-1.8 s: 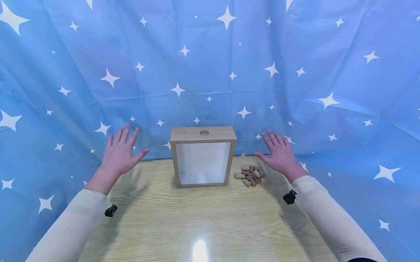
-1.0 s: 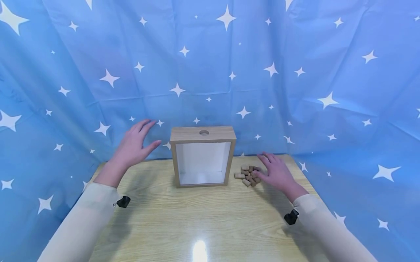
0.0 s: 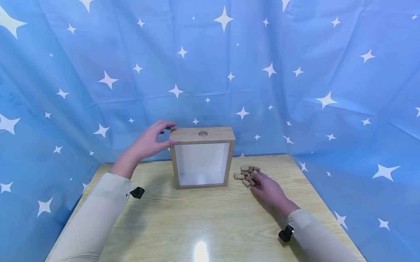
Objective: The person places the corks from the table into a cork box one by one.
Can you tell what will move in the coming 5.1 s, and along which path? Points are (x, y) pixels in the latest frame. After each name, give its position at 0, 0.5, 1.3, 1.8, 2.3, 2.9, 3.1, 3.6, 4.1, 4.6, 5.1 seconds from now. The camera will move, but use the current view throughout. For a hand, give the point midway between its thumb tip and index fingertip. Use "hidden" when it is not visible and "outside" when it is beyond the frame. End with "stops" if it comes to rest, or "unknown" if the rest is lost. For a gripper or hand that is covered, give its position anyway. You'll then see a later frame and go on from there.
tan wine cork: (253, 183) (253, 182) (253, 183) (255, 176) (255, 159) (251, 140) (250, 138) (245, 132) (229, 127) (214, 125) (205, 130)
left hand: (182, 133) (189, 133) (190, 135) (191, 137) stops
right hand: (256, 182) (255, 183) (257, 182) (260, 178) (261, 162) (257, 142) (255, 139) (249, 133) (236, 128) (220, 125) (209, 130)

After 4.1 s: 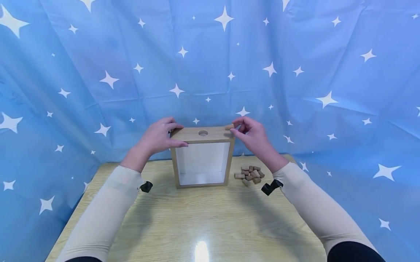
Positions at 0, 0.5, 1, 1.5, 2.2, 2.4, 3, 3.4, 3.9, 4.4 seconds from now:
tan wine cork: (229, 127) (214, 125) (206, 130) (203, 132) (188, 174) stops
right hand: (236, 127) (220, 124) (209, 129) (207, 130) (242, 131) (254, 143) (257, 178) (251, 184) (251, 182) (251, 180)

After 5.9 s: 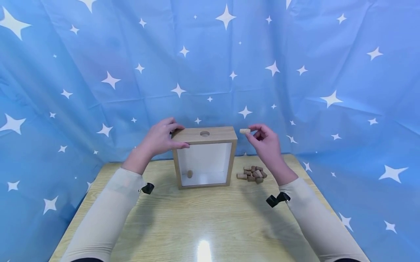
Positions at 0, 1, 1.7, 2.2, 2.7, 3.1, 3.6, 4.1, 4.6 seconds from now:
pale wine cork: (245, 131) (208, 129) (196, 157) (188, 177) stops
right hand: (251, 132) (214, 127) (212, 130) (223, 128) (251, 141) (266, 165) (264, 179) (264, 182) (264, 184)

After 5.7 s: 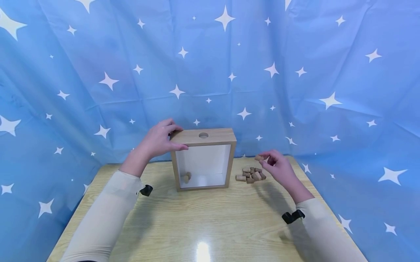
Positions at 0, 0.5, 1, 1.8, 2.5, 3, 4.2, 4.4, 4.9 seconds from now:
tan wine cork: (259, 158) (256, 141) (244, 130) (214, 128) (203, 134) (203, 180) stops
right hand: (264, 159) (261, 143) (249, 131) (220, 127) (209, 131) (214, 131) (262, 158) (263, 167) (257, 177)

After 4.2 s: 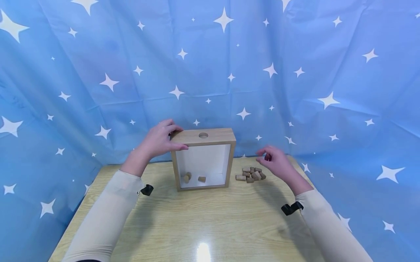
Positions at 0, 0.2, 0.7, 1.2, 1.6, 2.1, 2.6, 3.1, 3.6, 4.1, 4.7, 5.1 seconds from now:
tan wine cork: (250, 180) (250, 180) (250, 180) (250, 180) (249, 182) (250, 181) (248, 175) (248, 166) (248, 153) (247, 140) (232, 129) (219, 129)
right hand: (261, 158) (262, 166) (257, 177) (254, 181) (253, 182) (255, 182) (253, 176) (252, 167) (253, 154) (251, 141) (237, 131) (225, 130)

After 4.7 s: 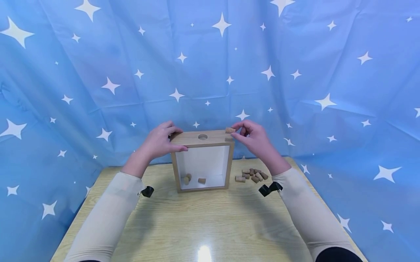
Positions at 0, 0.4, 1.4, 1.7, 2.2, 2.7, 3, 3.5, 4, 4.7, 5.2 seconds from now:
tan wine cork: (230, 130) (218, 130) (204, 135) (203, 136) (193, 179) stops
right hand: (236, 132) (223, 131) (209, 132) (208, 133) (216, 134) (240, 136) (248, 147) (245, 166) (246, 176) (245, 180) (244, 179)

